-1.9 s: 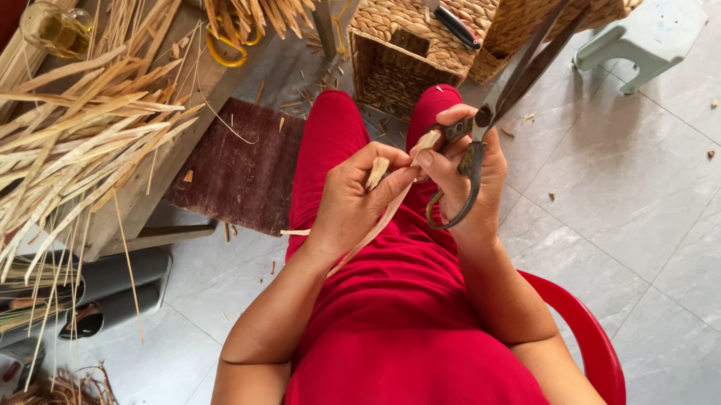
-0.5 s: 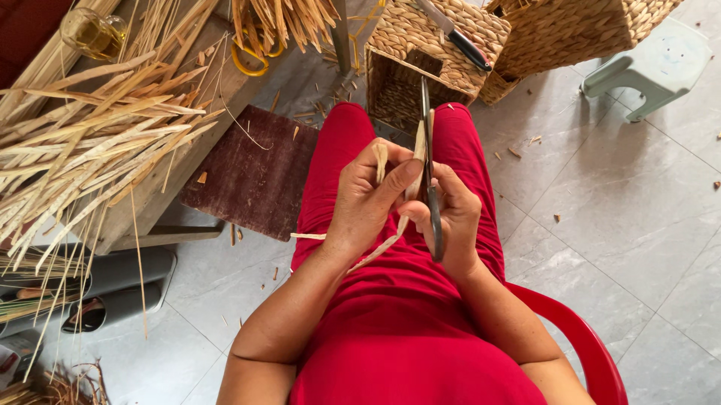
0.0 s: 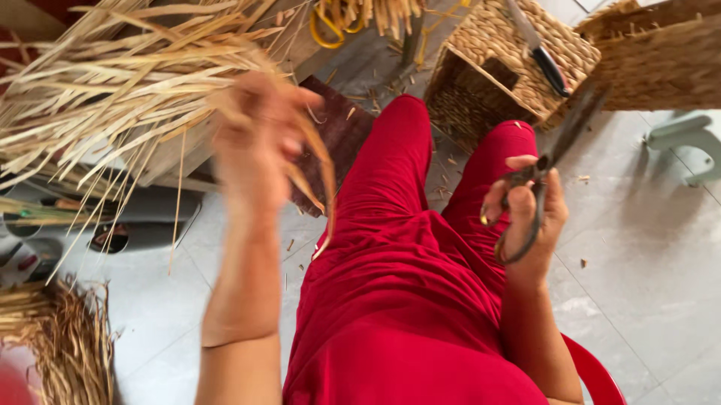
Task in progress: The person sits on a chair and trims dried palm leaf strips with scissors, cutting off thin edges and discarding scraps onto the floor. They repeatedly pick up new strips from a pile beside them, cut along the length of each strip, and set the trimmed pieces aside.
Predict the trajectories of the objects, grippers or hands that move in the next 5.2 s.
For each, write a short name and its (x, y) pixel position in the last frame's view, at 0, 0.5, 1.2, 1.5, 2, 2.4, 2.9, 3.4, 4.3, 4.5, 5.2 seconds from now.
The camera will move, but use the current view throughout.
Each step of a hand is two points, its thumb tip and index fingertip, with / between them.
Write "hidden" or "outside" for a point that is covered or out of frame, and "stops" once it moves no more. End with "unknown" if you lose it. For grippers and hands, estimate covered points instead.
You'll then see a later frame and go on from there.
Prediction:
large dark metal scissors: (543, 165) (508, 143) (532, 173) (593, 183) (567, 187) (537, 182) (612, 166) (585, 176) (511, 179) (489, 180) (478, 181)
pale dried leaf strip: (295, 178) (333, 181) (375, 185) (513, 200) (483, 210) (475, 198) (483, 208) (408, 217) (453, 216) (448, 216) (443, 218)
left hand: (274, 77)/(275, 87) outside (464, 192)/(500, 119) (493, 209)/(507, 187) (461, 215)/(464, 204) (456, 204)/(458, 202) (459, 213)/(458, 214) (468, 206)/(468, 198) (476, 156)/(470, 156) (472, 152)/(465, 153) (469, 153)/(466, 154)
right hand: (522, 185)/(514, 163) (490, 161)/(488, 144) (474, 192)/(511, 156) (523, 196)/(568, 162) (510, 201)/(544, 166) (478, 205)/(511, 168) (551, 183)/(574, 150) (514, 185)/(547, 162) (476, 203)/(494, 158) (452, 208)/(476, 159) (441, 212)/(479, 165)

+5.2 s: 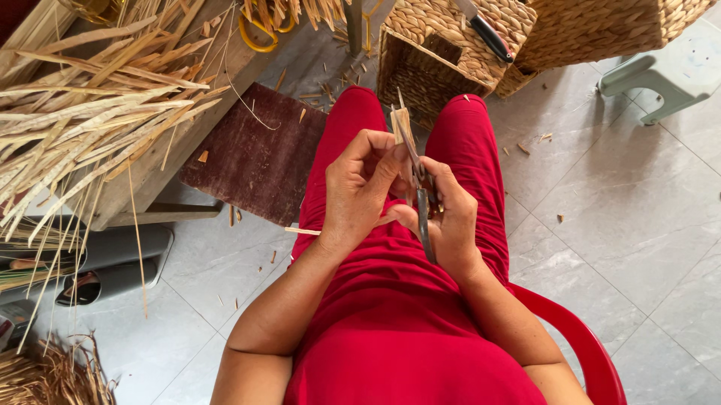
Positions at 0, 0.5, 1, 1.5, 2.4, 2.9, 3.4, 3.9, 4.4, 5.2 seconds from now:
large dark metal scissors: (419, 175) (437, 176) (448, 163) (429, 172) (430, 176) (473, 138) (438, 108) (449, 107) (452, 97) (450, 132)
pale dried leaf strip: (389, 217) (392, 217) (411, 235) (397, 209) (405, 221) (183, 138) hidden hidden hidden hidden
tan dried leaf strip: hidden hidden hidden hidden hidden hidden hidden hidden outside (113, 6)
left hand: (400, 152)/(400, 153) (404, 156)/(404, 159) (404, 163)/(425, 157) (400, 150)/(400, 147) (408, 153)/(407, 154) (73, 88)/(83, 93) unknown
right hand: (388, 211)/(419, 159) (402, 199)/(421, 161) (423, 208)/(420, 163) (411, 204)/(413, 162) (415, 206)/(410, 177) (461, 160)/(447, 143) (430, 120)/(424, 115) (441, 113)/(434, 110) (440, 109)/(435, 102) (435, 145)/(433, 127)

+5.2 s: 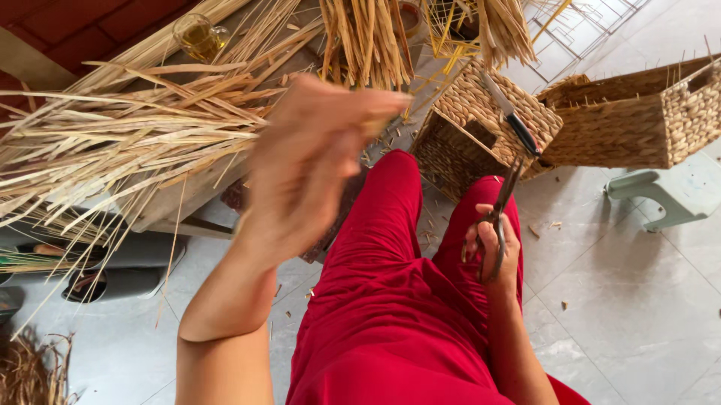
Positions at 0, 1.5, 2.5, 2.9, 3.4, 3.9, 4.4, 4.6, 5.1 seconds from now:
large dark metal scissors: (497, 216) (582, 261) (570, 249) (563, 243) (600, 238) (683, 276) (603, 215) (528, 200) (543, 202)
tan dried leaf strip: (377, 118) (515, 254) (516, 250) (513, 244) (466, 229) (506, 229) (444, 230) (399, 278) (416, 276)
tan dried leaf strip: hidden hidden hidden hidden (421, 211) (318, 221) (202, 231) (410, 221) (425, 248)
left hand: (348, 140)/(372, 110) (501, 267)/(499, 254) (501, 263)/(498, 253) (494, 258)/(494, 250) (367, 187)/(371, 198) unknown
right hand: (483, 224)/(481, 208) (506, 266)/(553, 245) (502, 256)/(543, 240) (503, 250)/(542, 235) (561, 235)/(588, 218) (661, 255)/(685, 254) (563, 226)/(585, 209) (483, 226)/(501, 198) (486, 220)/(513, 195)

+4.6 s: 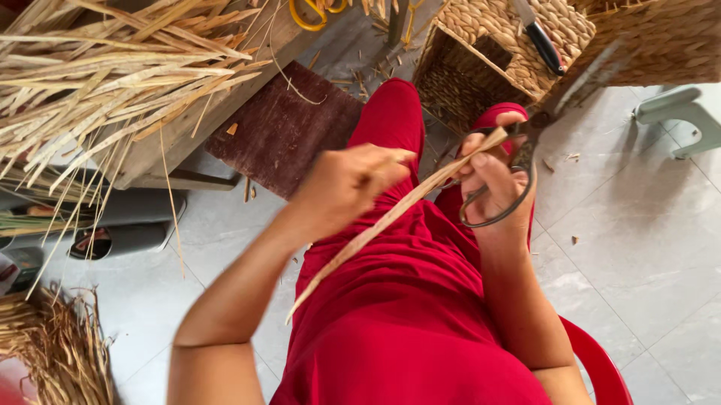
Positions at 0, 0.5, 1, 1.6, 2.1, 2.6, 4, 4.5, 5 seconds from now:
large dark metal scissors: (539, 121) (557, 123) (559, 127) (428, 169) (419, 173) (438, 157) (438, 174) (487, 137) (465, 135)
tan dried leaf strip: (389, 219) (407, 217) (416, 218) (402, 207) (397, 198) (399, 196) (408, 206) hidden hidden
tan dried leaf strip: (397, 155) (416, 185) (429, 165) (375, 148) (362, 149) (370, 152) (382, 180) (220, 157) (98, 140)
left hand: (388, 167)/(397, 156) (439, 194)/(443, 193) (457, 171)/(455, 166) (404, 145)/(402, 148) (390, 139)/(395, 139) (401, 147)/(402, 148) (411, 154)/(408, 149) unknown
right hand: (483, 156)/(506, 122) (487, 150)/(521, 117) (487, 162)/(517, 125) (397, 208)/(431, 153) (388, 207)/(418, 155) (406, 191)/(420, 159) (427, 203)/(424, 172) (482, 155)/(466, 142) (459, 154)/(447, 142)

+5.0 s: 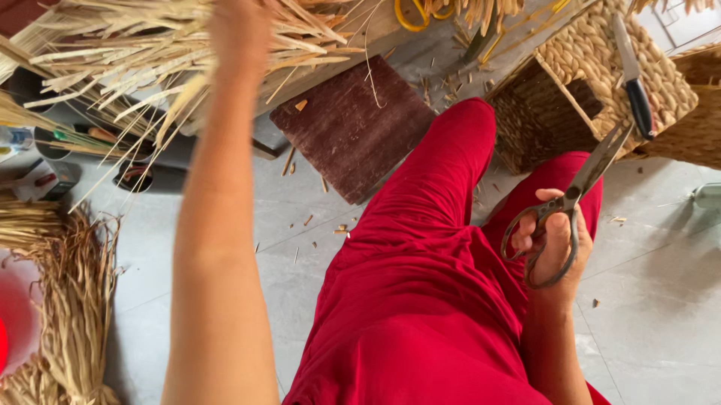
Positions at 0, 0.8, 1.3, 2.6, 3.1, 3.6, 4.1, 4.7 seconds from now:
large dark metal scissors: (571, 196) (681, 242) (650, 240) (527, 235) (524, 243) (546, 235) (538, 244) (529, 241)
tan dried leaf strip: (191, 96) (408, 243) (494, 278) (504, 289) (505, 298) (517, 323) (506, 277) (507, 292)
left hand: outside (538, 247)/(545, 227) (537, 256)/(532, 250) (512, 209)/(508, 209) (515, 211)/(512, 212) (529, 230)/(547, 224) (521, 210)/(517, 202) (523, 215)/(521, 212)
right hand: (563, 215)/(543, 195) (592, 244)/(630, 223) (563, 257)/(609, 222) (485, 265)/(527, 219) (495, 264)/(517, 224) (521, 279)/(512, 228) (511, 277)/(523, 221) (509, 280)/(517, 221)

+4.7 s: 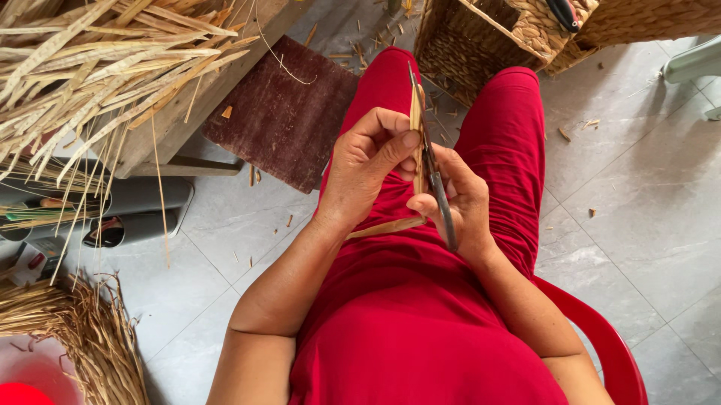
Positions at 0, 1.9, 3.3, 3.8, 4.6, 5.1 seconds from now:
large dark metal scissors: (429, 160) (482, 83) (462, 90) (487, 109) (463, 165) (467, 170)
long brownish dried leaf strip: hidden hidden outside outside (260, 189) (255, 190)
left hand: (410, 135)/(410, 132) (36, 3)/outside outside unknown
right hand: (414, 203)/(419, 145) (458, 105)/(463, 91) (443, 100)/(447, 88) (470, 120)/(471, 104) (428, 224)/(453, 144) (433, 215)/(452, 150)

